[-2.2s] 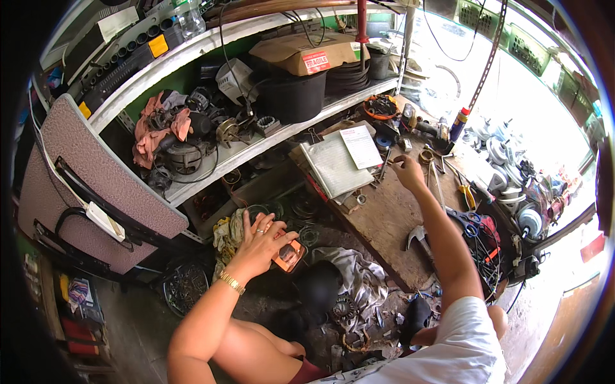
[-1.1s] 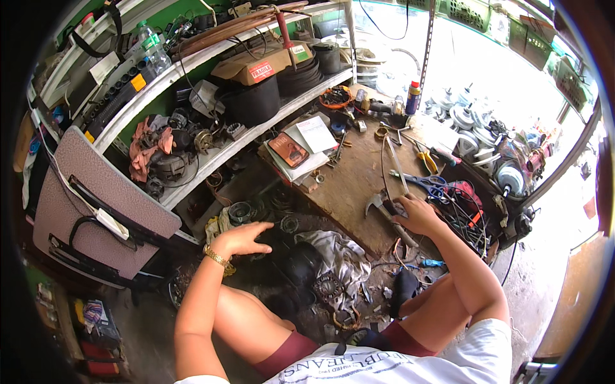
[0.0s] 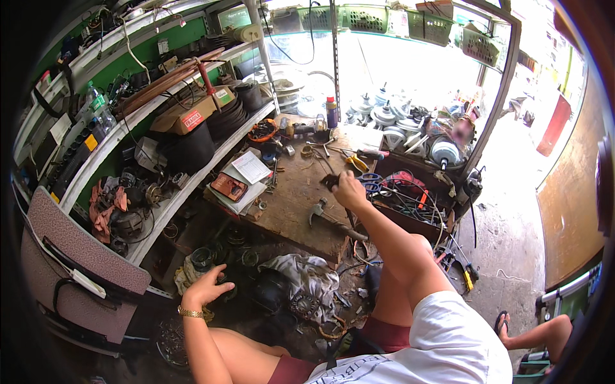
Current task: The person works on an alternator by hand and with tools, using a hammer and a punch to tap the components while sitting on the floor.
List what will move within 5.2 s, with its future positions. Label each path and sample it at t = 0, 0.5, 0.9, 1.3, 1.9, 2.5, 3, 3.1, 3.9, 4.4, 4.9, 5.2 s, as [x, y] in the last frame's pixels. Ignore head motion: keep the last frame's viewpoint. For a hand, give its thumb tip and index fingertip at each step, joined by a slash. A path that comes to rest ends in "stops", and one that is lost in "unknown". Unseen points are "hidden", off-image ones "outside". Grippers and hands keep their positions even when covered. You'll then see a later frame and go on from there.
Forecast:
black-handled hacksaw: [323, 169] [321, 179] [326, 179] [328, 180] [323, 182] [318, 184] [320, 190] [321, 192] [336, 188] [351, 264] [284, 276] [278, 274]
left hand: [232, 287]/[222, 266] [243, 285]/[232, 263] [247, 284]/[236, 262] [249, 283]/[239, 262] [247, 284]/[238, 264] [242, 289]/[232, 272] [224, 258]/[217, 248] [224, 257]/[215, 247] [237, 285]/[237, 291] [243, 291]/[245, 292] stops
right hand: [335, 189]/[341, 180] [340, 179]/[344, 172] [343, 179]/[345, 173] [350, 184]/[348, 167] [345, 181]/[340, 167] [342, 187]/[343, 175] [340, 199]/[338, 188] [340, 200]/[339, 189] [362, 198]/[368, 191] [340, 250]/[340, 244] [295, 282]/[284, 269] [286, 277]/[277, 268]

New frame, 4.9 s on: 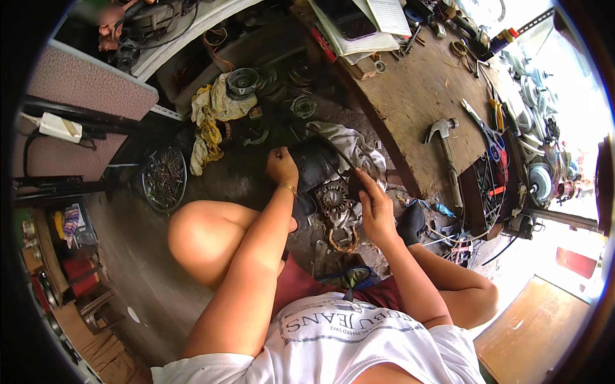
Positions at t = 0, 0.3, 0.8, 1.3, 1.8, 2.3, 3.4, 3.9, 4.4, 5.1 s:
black-handled hacksaw: [344, 165] [336, 157] [332, 161] [338, 157] [327, 152] [329, 148] [328, 137] [321, 141] [324, 144] [340, 166]
left hand: [282, 148]/[283, 150] [285, 149]/[285, 148] [282, 158]/[287, 152] [285, 157]/[290, 152] [286, 160]/[290, 153] [287, 158]/[291, 151] [287, 153]/[291, 148] [286, 162]/[291, 157] stops
right hand: [363, 193]/[361, 170] [354, 177]/[350, 157] [354, 177]/[345, 158] [357, 176]/[350, 158] [348, 176]/[337, 154] [351, 170]/[342, 151] [342, 158]/[337, 139] [344, 170]/[337, 150] [348, 168]/[342, 149] [361, 189]/[354, 168]

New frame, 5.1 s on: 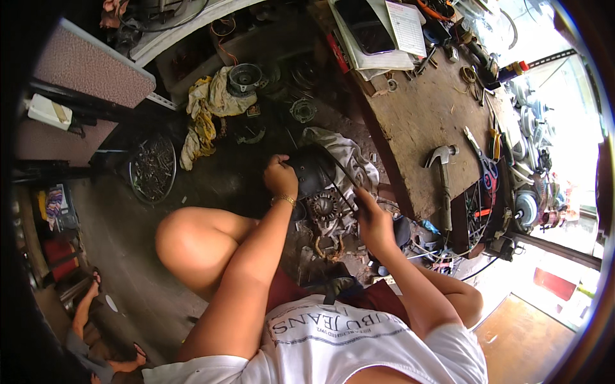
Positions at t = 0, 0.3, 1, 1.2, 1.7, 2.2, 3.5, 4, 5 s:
black-handled hacksaw: [341, 179] [331, 162] [340, 169] [326, 137] [323, 142] [326, 147] [325, 150] [332, 150] [336, 146]
right hand: [359, 203]/[355, 182] [346, 190]/[343, 167] [355, 200]/[351, 176] [336, 175]/[332, 152] [339, 181]/[337, 158] [341, 180]/[338, 157] [343, 183]/[340, 162] [344, 178]/[342, 157] [342, 175]/[341, 155]

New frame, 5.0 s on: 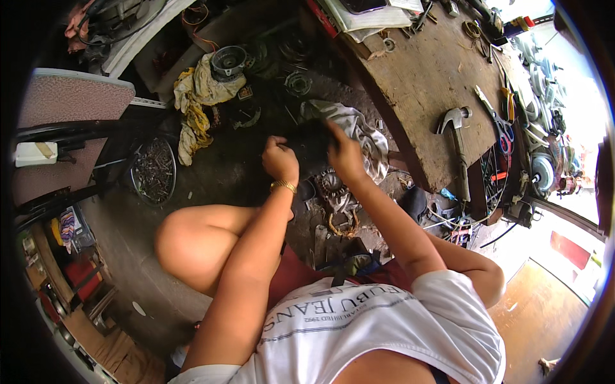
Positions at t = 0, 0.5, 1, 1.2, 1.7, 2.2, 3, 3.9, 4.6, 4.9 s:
black-handled hacksaw: [321, 120] [316, 121] [319, 120] [329, 145] [327, 142] [331, 152] [311, 121] [322, 130] [320, 131] [318, 127]
right hand: [334, 150]/[328, 128] [332, 153]/[325, 130] [333, 146]/[326, 126] [349, 167]/[341, 145] [352, 173]/[344, 151] [355, 176]/[346, 153] [328, 149]/[321, 127] [345, 164]/[338, 143] [343, 159]/[336, 137] [342, 159]/[337, 138]

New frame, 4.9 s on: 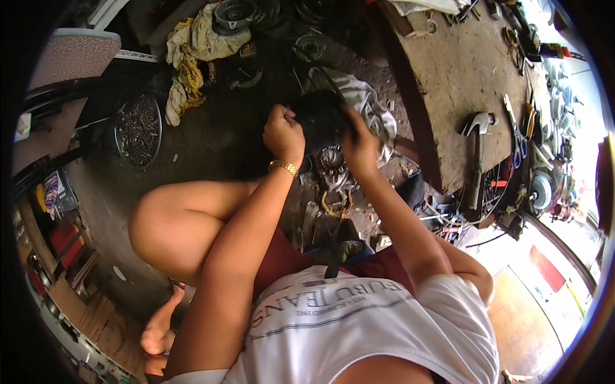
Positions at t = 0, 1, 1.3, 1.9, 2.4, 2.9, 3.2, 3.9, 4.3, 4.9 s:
black-handled hacksaw: [333, 101] [341, 105] [358, 155] [352, 146] [354, 145] [346, 143] [342, 80] [373, 177] [379, 177] [383, 177]
black rounded motor housing: [318, 120] [318, 120] [309, 122] [314, 123] [314, 122] [313, 123] [310, 122] [301, 117] [307, 121] [311, 120]
left hand: [282, 120]/[286, 116] [281, 112]/[285, 109] [273, 118]/[276, 114] [279, 118]/[282, 114] [275, 118]/[278, 113] [273, 118]/[277, 113] [267, 106]/[272, 101] [262, 98]/[254, 101] [259, 110]/[252, 111] [260, 115]/[256, 113]
right hand: [354, 141]/[353, 117] [350, 136]/[348, 114] [381, 189]/[378, 165] [372, 173]/[368, 149] [375, 177]/[371, 150] [366, 172]/[364, 147] [357, 110]/[359, 79] [372, 209]/[377, 189] [381, 212]/[388, 193] [382, 216]/[390, 194]

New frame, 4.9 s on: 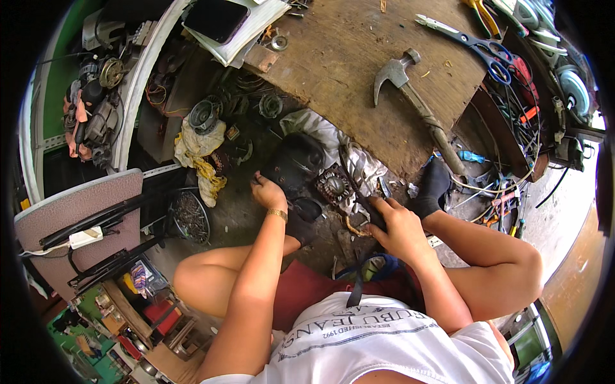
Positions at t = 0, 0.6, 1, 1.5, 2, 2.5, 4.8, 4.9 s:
left hand: [256, 174]/[257, 173] [229, 137]/[208, 136] [150, 140]/[153, 130] [206, 145]/[208, 135] [217, 134]/[221, 127] [230, 133]/[230, 125] [92, 206]/[79, 232] [92, 205]/[79, 231]
right hand: [371, 226]/[374, 202] [374, 205]/[372, 186] [373, 196]/[361, 171] [366, 187]/[353, 171] [377, 190]/[362, 173] [378, 195]/[361, 178] [383, 204]/[371, 185] [384, 204]/[372, 185]

